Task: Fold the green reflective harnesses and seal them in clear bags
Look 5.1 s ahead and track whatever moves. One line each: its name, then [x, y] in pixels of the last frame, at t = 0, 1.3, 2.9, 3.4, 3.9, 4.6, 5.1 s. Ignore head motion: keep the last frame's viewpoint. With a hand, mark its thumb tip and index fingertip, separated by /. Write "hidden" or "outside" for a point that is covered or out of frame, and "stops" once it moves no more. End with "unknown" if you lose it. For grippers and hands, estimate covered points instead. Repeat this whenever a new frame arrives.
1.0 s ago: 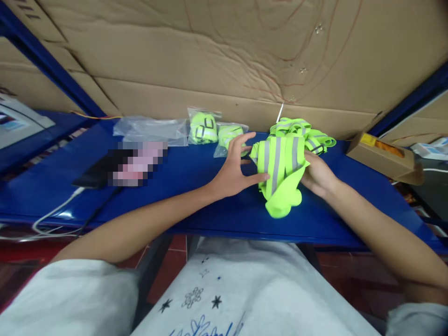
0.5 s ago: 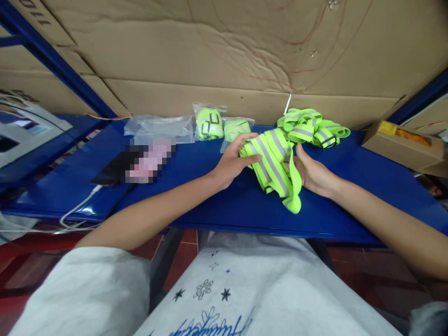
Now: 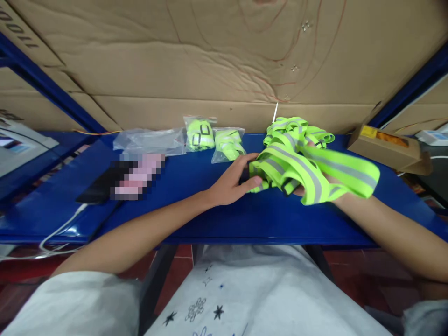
green reflective harness: [298, 173] [257, 161] [244, 133] [248, 174] [260, 172] [259, 175] [261, 171]
left hand: [263, 179]/[261, 157] [274, 217]/[274, 191] outside [40, 75]/[58, 79] [208, 137]/[215, 122] [244, 177]/[259, 155] [265, 182]/[267, 136]
right hand: [296, 151]/[284, 162] [283, 191]/[267, 186] unknown

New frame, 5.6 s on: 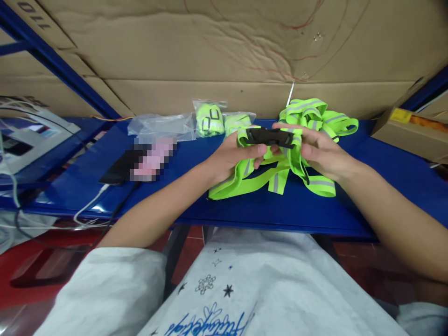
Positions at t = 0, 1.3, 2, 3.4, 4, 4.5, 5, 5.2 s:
green reflective harness: [273, 161] [277, 164] [272, 166] [275, 160] [267, 168] [276, 167] [278, 168] [281, 166]
left hand: [277, 152]/[268, 144] [263, 144]/[286, 150] unknown

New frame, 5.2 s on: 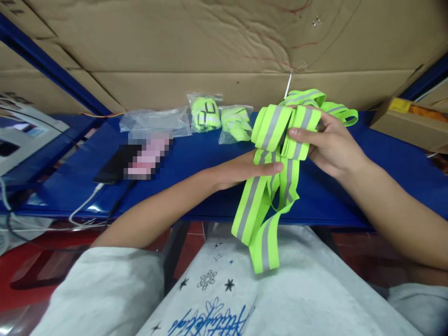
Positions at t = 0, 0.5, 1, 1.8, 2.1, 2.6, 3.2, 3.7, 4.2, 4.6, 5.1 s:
green reflective harness: [280, 159] [276, 162] [279, 165] [262, 170] [263, 153] [261, 141] [277, 159] [291, 136] [274, 146] [273, 147] [288, 141]
left hand: [286, 170]/[293, 157] [259, 118]/[272, 130] [277, 140]/[285, 147] [265, 133]/[273, 139] [266, 136]/[265, 126] [265, 133]/[254, 105] [279, 141]/[269, 105] [281, 152]/[294, 155] [291, 186]/[293, 163] [280, 171]/[290, 163] [260, 122]/[269, 133]
right hand: [285, 135]/[288, 111] [285, 137]/[284, 118] [282, 145]/[284, 121] [274, 173]/[251, 155] [268, 163]/[268, 113] [280, 134]/[269, 127] [273, 157]/[264, 140] [282, 135]/[287, 108] [269, 144]/[267, 115] [281, 149]/[270, 128] [284, 134]/[287, 111]

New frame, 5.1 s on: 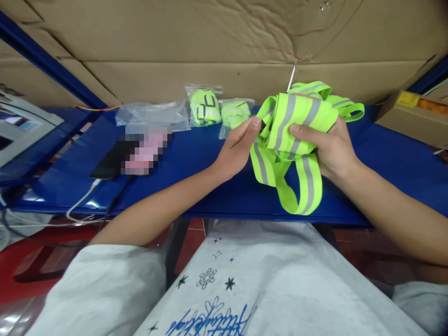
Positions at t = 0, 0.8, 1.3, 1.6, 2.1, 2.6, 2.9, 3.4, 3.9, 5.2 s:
green reflective harness: [293, 135] [288, 133] [286, 142] [278, 151] [263, 128] [280, 145] [278, 137] [275, 147] [267, 148] [274, 155]
left hand: [263, 114]/[272, 127] [262, 120]/[266, 124] [264, 123]/[271, 122] [285, 150]/[282, 130] [275, 128]/[267, 117] [275, 141]/[277, 128] [269, 142]/[280, 131] [266, 172]/[282, 129] [279, 159]/[275, 126] [279, 162]/[268, 128]
right hand: [289, 127]/[293, 102] [286, 128]/[293, 113] [281, 135]/[285, 109] [268, 145]/[273, 121] [276, 127]/[270, 115] unknown

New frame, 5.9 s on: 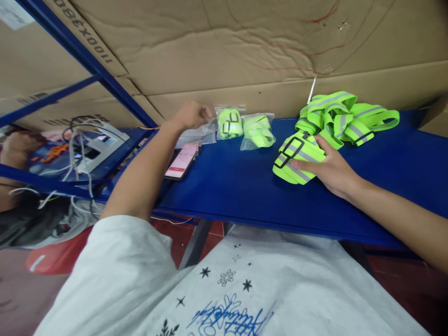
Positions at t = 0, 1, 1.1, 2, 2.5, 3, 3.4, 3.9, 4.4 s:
green reflective harness: [298, 159] [327, 136] [319, 143] [316, 218] [329, 197] [318, 142] [313, 148] [308, 154] [303, 152]
clear plastic bag: [197, 133] [275, 185] [277, 184] [257, 182] [256, 182] [269, 165] [268, 178] [267, 175] [260, 188]
left hand: [216, 123]/[209, 119] [288, 223]/[294, 159] [283, 201]/[286, 162] [234, 208]/[236, 201] [234, 199]/[244, 176] [291, 180]/[289, 133] [292, 197]/[291, 143] [294, 192]/[290, 138] [301, 193]/[296, 135]
right hand: [289, 163]/[299, 142] [318, 135]/[324, 118] [317, 148]/[313, 130] [322, 231]/[286, 202] [332, 205]/[297, 176] [308, 148]/[312, 127] [303, 155]/[313, 129] [298, 158]/[308, 137] [290, 152]/[304, 134]

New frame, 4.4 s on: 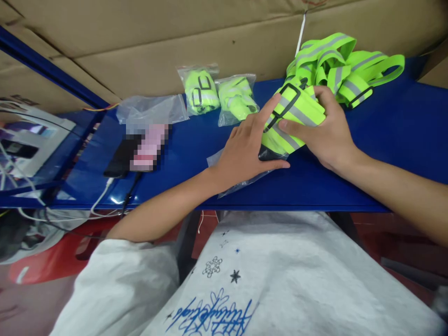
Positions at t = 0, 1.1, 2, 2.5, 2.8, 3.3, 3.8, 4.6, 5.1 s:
green reflective harness: [293, 119] [282, 130] [277, 135] [283, 145] [282, 148] [280, 148] [280, 153] [285, 159] [275, 136]
clear plastic bag: [245, 170] [241, 175] [238, 183] [227, 157] [229, 159] [230, 158] [231, 157] [259, 173] [261, 144]
left hand: [292, 170]/[284, 96] [288, 158]/[270, 90] [278, 159]/[275, 95] [273, 165]/[284, 105] [280, 164]/[286, 98] [271, 165]/[293, 107] [270, 159]/[295, 105] [289, 161]/[325, 92] [278, 161]/[286, 101]
right hand: [277, 122]/[294, 96] [275, 143]/[284, 122] [269, 144]/[273, 115] [276, 135]/[278, 128] [277, 136]/[270, 135] [270, 145]/[273, 123] [271, 151]/[265, 140] [271, 153]/[269, 153] [278, 151]/[286, 130]

